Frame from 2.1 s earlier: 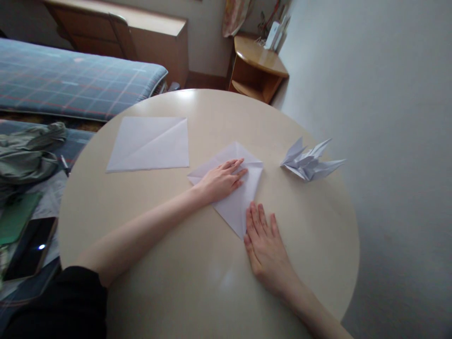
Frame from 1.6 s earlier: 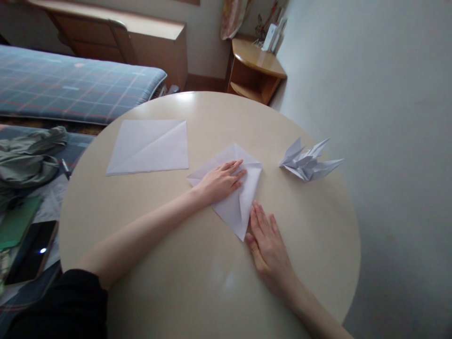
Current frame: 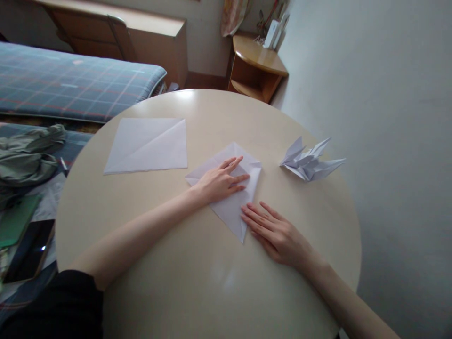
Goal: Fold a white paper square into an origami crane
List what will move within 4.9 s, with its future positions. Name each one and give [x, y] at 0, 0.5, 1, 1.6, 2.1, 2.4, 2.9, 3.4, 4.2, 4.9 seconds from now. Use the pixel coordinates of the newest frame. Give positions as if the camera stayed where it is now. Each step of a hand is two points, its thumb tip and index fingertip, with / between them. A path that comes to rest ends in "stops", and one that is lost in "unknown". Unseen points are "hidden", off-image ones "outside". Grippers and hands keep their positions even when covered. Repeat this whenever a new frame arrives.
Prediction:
right hand: [257, 232]/[240, 217] [255, 234]/[239, 217] [255, 234]/[239, 217] [256, 234]/[240, 216] [247, 231]/[254, 242] [249, 239]/[254, 251] [248, 238]/[255, 251] [247, 241]/[256, 254] [254, 195]/[263, 203] [252, 202]/[262, 210]

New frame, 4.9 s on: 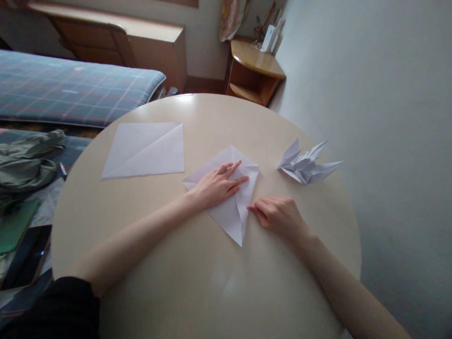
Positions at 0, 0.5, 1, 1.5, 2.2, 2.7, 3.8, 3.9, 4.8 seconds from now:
left hand: [239, 188]/[248, 179] [239, 187]/[248, 179] [240, 187]/[248, 179] [239, 187]/[248, 179] [239, 188]/[247, 179] [239, 188]/[248, 179] [229, 191]/[245, 184] [225, 204]/[238, 203] [225, 229]/[233, 225]
right hand: [250, 206]/[260, 213] [248, 224]/[257, 233] [247, 241]/[254, 252] [244, 242]/[259, 253] [251, 200]/[261, 207] [246, 228]/[257, 235] [265, 197]/[252, 184] [261, 199]/[242, 187] [254, 217]/[241, 215]

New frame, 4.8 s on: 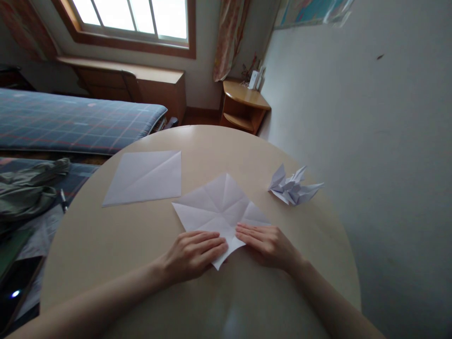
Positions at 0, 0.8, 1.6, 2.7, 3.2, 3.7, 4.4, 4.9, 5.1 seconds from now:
white paper square with multiple creases: [222, 218] [220, 214] [216, 214] [215, 215] [214, 215] [219, 240] [218, 244] stops
left hand: [221, 254]/[228, 249] [204, 215]/[202, 219] [216, 244]/[230, 236] [221, 246]/[224, 236] [203, 249]/[219, 235] [209, 276]/[231, 265] [211, 283]/[235, 268] stops
right hand: [249, 240]/[236, 239] [244, 223]/[244, 226] [243, 223]/[240, 222] [246, 248]/[231, 236] [246, 247]/[231, 236] [257, 245]/[241, 232] [250, 236]/[243, 216] stops

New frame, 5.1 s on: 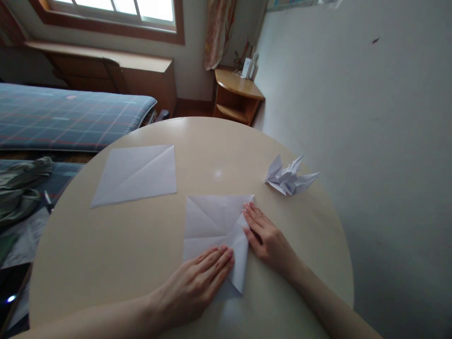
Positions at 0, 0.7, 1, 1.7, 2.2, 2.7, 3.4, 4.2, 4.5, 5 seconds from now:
left hand: [213, 276]/[234, 262] [211, 278]/[235, 264] [210, 280]/[233, 264] [236, 248]/[238, 249] [239, 239]/[244, 230] [238, 240]/[246, 229] [237, 240]/[246, 229] [238, 240]/[245, 230] [237, 239]/[241, 232] [236, 240]/[239, 237]
right hand: [247, 230]/[239, 210] [247, 228]/[239, 211] [247, 227]/[239, 209] [247, 227]/[239, 211] [256, 209]/[251, 209] [250, 202]/[262, 213] [252, 190]/[260, 200] [249, 216]/[256, 227] [249, 222]/[254, 232] [250, 231]/[258, 240]

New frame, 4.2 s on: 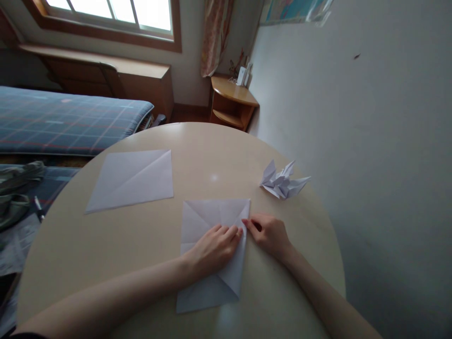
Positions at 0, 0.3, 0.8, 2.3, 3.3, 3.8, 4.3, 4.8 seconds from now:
white paper square with multiple creases: [212, 250] [211, 249] [211, 250] [211, 250] [212, 249] [211, 250] [217, 250] [210, 237]
left hand: [234, 244]/[241, 233] [233, 242]/[236, 236] [232, 244]/[235, 240] [231, 244]/[233, 242] [231, 243]/[235, 237] [232, 239]/[238, 234] [229, 260]/[238, 250] [232, 296]/[234, 253]
right hand: [244, 219]/[252, 231] [244, 225]/[250, 235] [245, 234]/[253, 243] [250, 210]/[255, 217] [247, 228]/[255, 239] [249, 209]/[250, 215] [252, 198]/[248, 200] [242, 211]/[236, 209]

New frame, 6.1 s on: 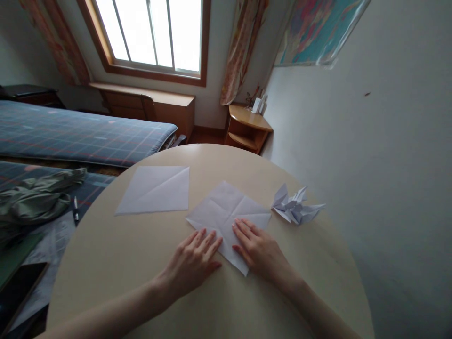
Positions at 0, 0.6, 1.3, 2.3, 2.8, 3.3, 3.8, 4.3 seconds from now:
white paper square with multiple creases: [228, 221] [228, 227] [226, 228] stops
left hand: [218, 262]/[220, 240] [215, 264]/[215, 250] [195, 261]/[203, 262] [221, 275]/[228, 252] [223, 283]/[228, 246] [226, 287]/[226, 244] [225, 287]/[226, 249] [225, 289]/[228, 252]
right hand: [235, 245]/[230, 226] [232, 264]/[223, 236] [246, 270]/[229, 242] [248, 219]/[248, 214] [249, 218]/[245, 211] [240, 237]/[233, 226] stops

